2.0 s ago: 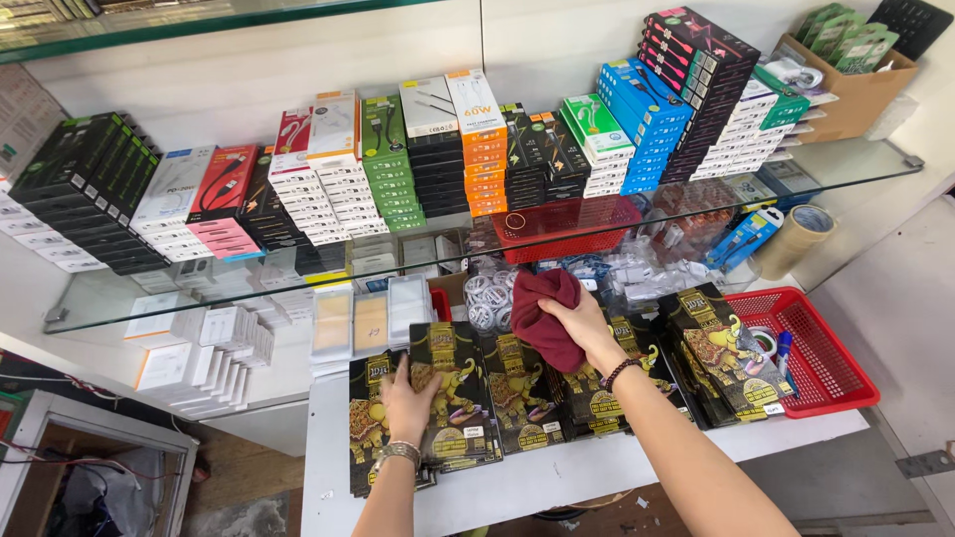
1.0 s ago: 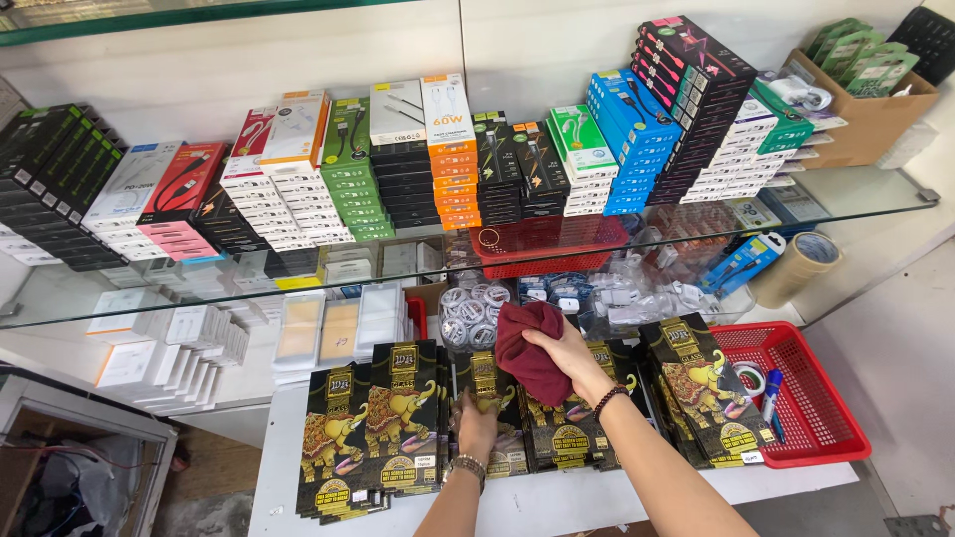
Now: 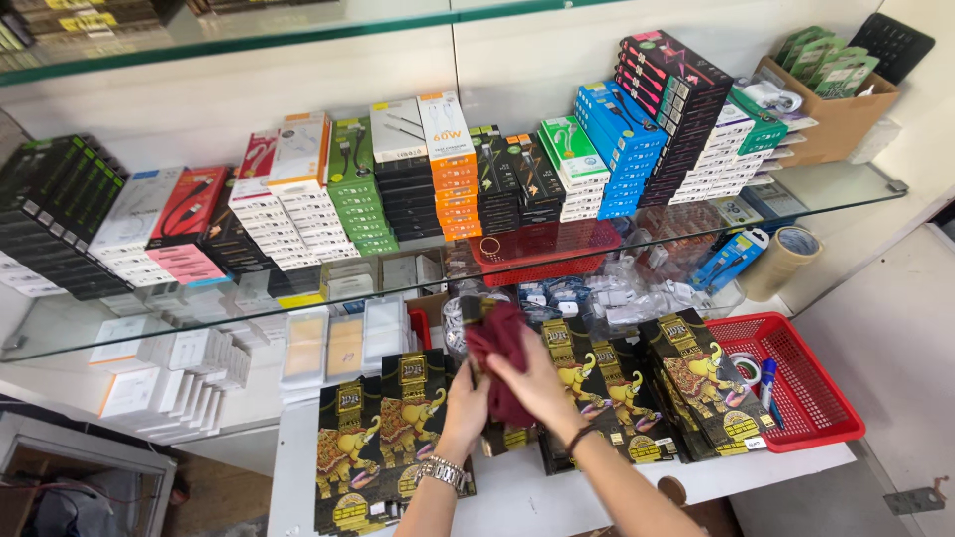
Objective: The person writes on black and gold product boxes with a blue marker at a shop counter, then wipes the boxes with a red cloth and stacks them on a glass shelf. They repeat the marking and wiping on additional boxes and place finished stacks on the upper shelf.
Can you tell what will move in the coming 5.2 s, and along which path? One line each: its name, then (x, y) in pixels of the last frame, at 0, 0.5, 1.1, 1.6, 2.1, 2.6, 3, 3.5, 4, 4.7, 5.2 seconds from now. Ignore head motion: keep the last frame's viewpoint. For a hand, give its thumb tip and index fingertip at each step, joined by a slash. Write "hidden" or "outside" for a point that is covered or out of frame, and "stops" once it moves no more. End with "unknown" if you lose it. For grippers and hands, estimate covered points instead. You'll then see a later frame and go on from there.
dark red cloth: (501, 358) (470, 300) (488, 328) (510, 297) (487, 431) stops
small stack of black and gold boxes: (492, 376) (451, 344) (423, 332) (441, 333) (446, 334) (434, 406) (437, 409) (437, 410) (449, 408) (403, 467) (403, 467)
thick stack of black and gold boxes: (351, 455) (351, 455) (351, 455) (351, 455) (351, 455) (351, 455) (356, 452) (370, 447) (372, 448) (341, 404) (410, 371)
left hand: (485, 374)/(481, 352) (446, 376)/(441, 352) (413, 336)/(412, 319) (423, 325)/(437, 316) (420, 325)/(437, 322) (422, 391)/(395, 369) (392, 393)/(378, 389) (372, 429)/(375, 449) (383, 435)/(385, 444) (347, 359)/(373, 366) (390, 339)/(419, 345)
right hand: (494, 356)/(521, 324) (486, 278)/(490, 260) (501, 328)/(517, 298) (534, 277)/(557, 263) (501, 339)/(506, 350) (463, 403)/(470, 363) (460, 390)/(472, 387) (445, 370)/(468, 348) (464, 380)/(485, 358) (389, 438)/(358, 349) (468, 380)/(455, 306)

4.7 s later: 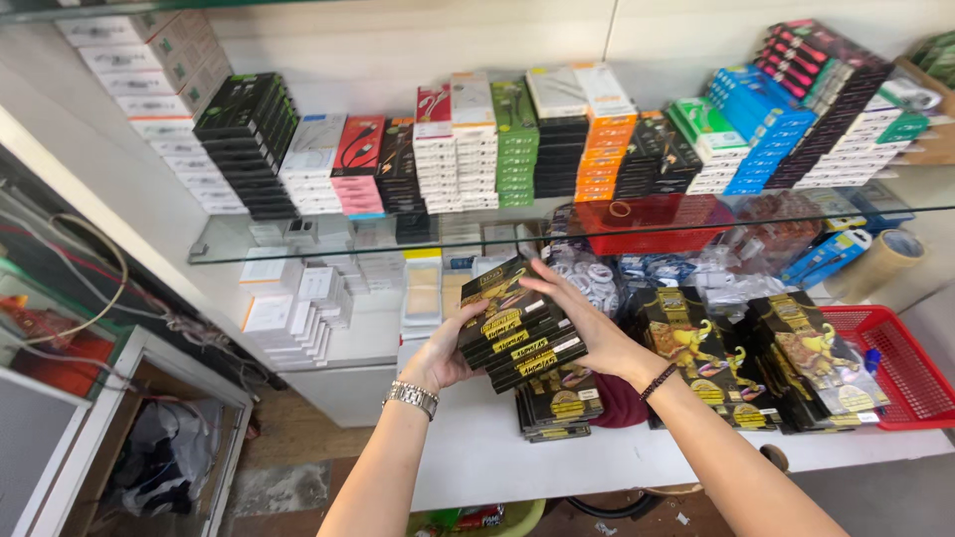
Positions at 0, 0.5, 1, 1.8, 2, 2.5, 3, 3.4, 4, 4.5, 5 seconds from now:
thick stack of black and gold boxes: (518, 322) (571, 303) (553, 298) (557, 302) (561, 267) (579, 231) (612, 198) (696, 117) outside outside outside
left hand: (483, 300)/(497, 313) (528, 285)/(544, 297) (535, 341)/(509, 295) (542, 340)/(506, 287) (551, 286)/(514, 262) (533, 202)/(549, 224) (550, 158)/(583, 170) (610, 62)/(654, 85) outside outside outside
right hand: (538, 366)/(521, 282) (602, 328)/(601, 256) (557, 335)/(583, 270) (563, 336)/(569, 301) (579, 284)/(572, 267) (606, 216)/(585, 235) (664, 158)/(621, 178) (776, 76)/(726, 83) outside outside outside

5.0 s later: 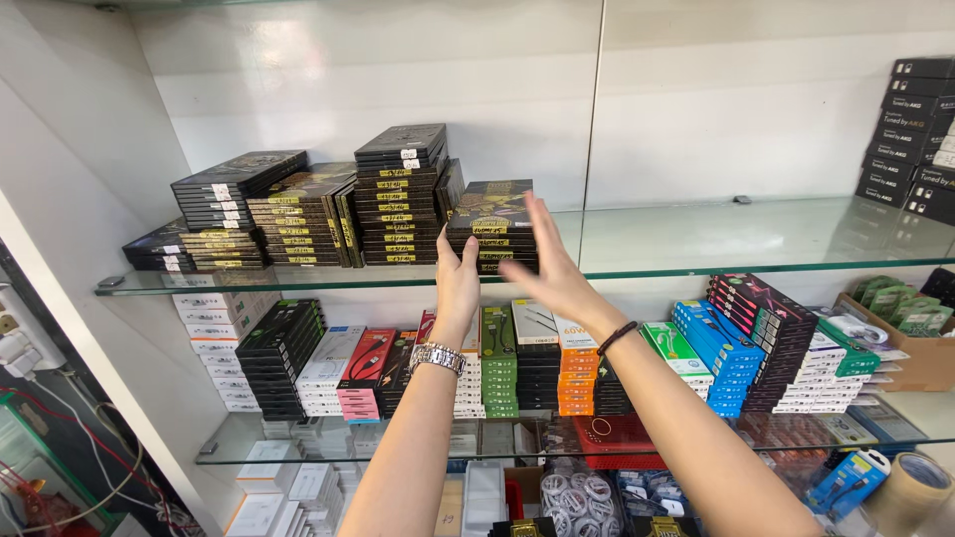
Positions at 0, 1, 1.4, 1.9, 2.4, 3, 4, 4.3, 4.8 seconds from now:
thick stack of black and gold boxes: (492, 225) (495, 215) (502, 250) hidden hidden hidden hidden hidden hidden
left hand: (471, 238)/(448, 222) (473, 245)/(459, 233) (508, 358)/(498, 332) outside outside outside outside outside outside
right hand: (499, 267)/(530, 191) (513, 225)/(522, 197) (554, 337)/(551, 323) outside outside outside outside outside outside

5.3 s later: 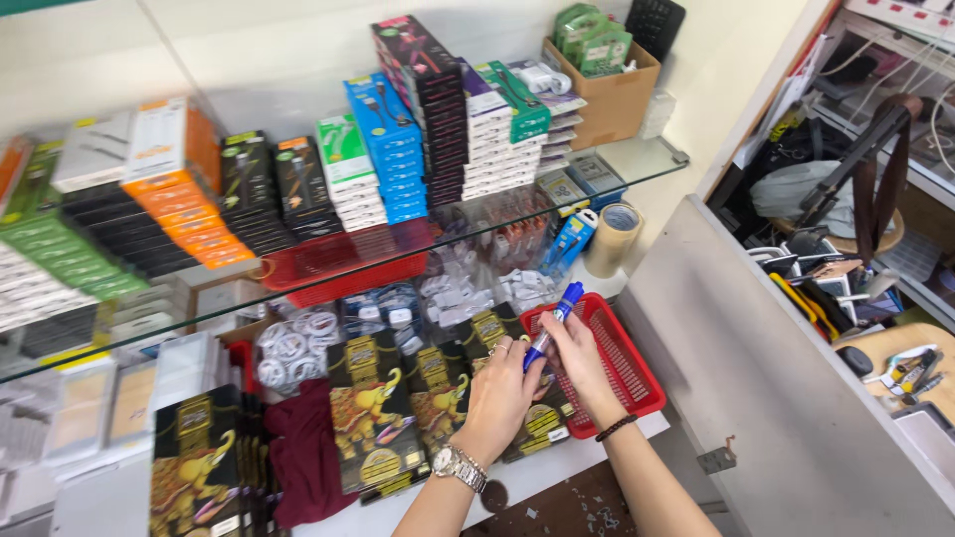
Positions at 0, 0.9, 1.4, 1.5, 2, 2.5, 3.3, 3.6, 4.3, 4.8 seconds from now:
single black and gold box: (197, 467) (215, 464) (233, 454) (207, 458) (144, 444) (137, 446) (149, 438) (150, 439) (245, 447) (207, 453)
blue marker: (552, 325) (279, 405) (289, 466) (273, 457) (229, 413) (206, 427) (212, 423) (225, 419) (260, 401) (225, 429)
blue marker cap: (531, 357) (162, 467) (201, 486) (163, 485) (77, 474) (83, 467) (90, 459) (88, 461) (229, 514) (166, 469)
left hand: (539, 360)/(527, 353) (199, 467)/(191, 455) (238, 486)/(231, 473) (213, 481)/(205, 457) (164, 451)/(123, 467) (166, 451)/(125, 467) (167, 448)/(128, 461) (165, 450)/(124, 464) (250, 511)/(240, 482) (197, 483)/(187, 457)
right hand: (547, 319)/(544, 329) (297, 382)/(286, 376) (293, 454)/(312, 432) (274, 441)/(295, 415) (245, 388)/(255, 358) (193, 422)/(206, 419) (196, 418)/(206, 413) (204, 419)/(217, 417) (241, 397)/(241, 408) (194, 448)/(203, 439)

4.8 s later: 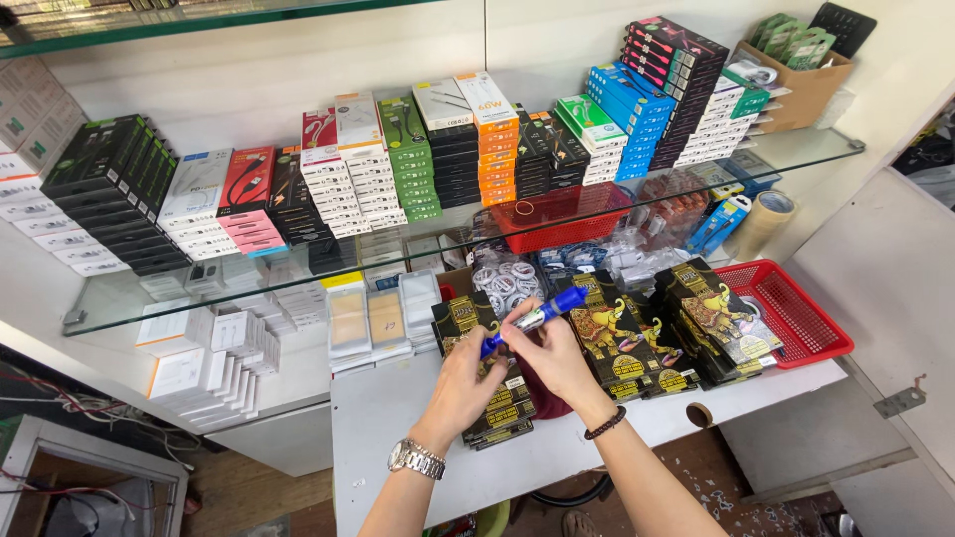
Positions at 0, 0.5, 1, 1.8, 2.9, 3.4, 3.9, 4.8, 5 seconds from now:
single black and gold box: (480, 364) (480, 364) (480, 364) (480, 364) (480, 364) (479, 367) (482, 364) (485, 333) (483, 335)
blue marker: (534, 318) (555, 310) (677, 315) (778, 319) stops
blue marker: hidden hidden hidden (699, 364) (695, 243) (556, 294) (530, 355) (560, 298) (557, 299)
blue marker cap: (489, 345) (527, 341) (649, 333) (793, 336) stops
blue marker cap: hidden hidden hidden (714, 391) (671, 315) (440, 328) (450, 371) (444, 348) (452, 350)
left hand: (503, 361)/(488, 344) (537, 351)/(525, 354) (659, 340)/(636, 335) (710, 353)/(714, 349) (683, 310)/(676, 338) (460, 334)/(449, 334) (470, 382)/(462, 374) (477, 350)/(450, 355) (483, 351)/(456, 358)
right hand: (506, 332)/(510, 328) (574, 299)/(563, 279) (693, 295)/(684, 297) (713, 362)/(715, 359) (687, 231)/(674, 255) (541, 288)/(530, 285) (513, 352)/(519, 338) (521, 309)/(519, 301) (512, 311)/(518, 312)

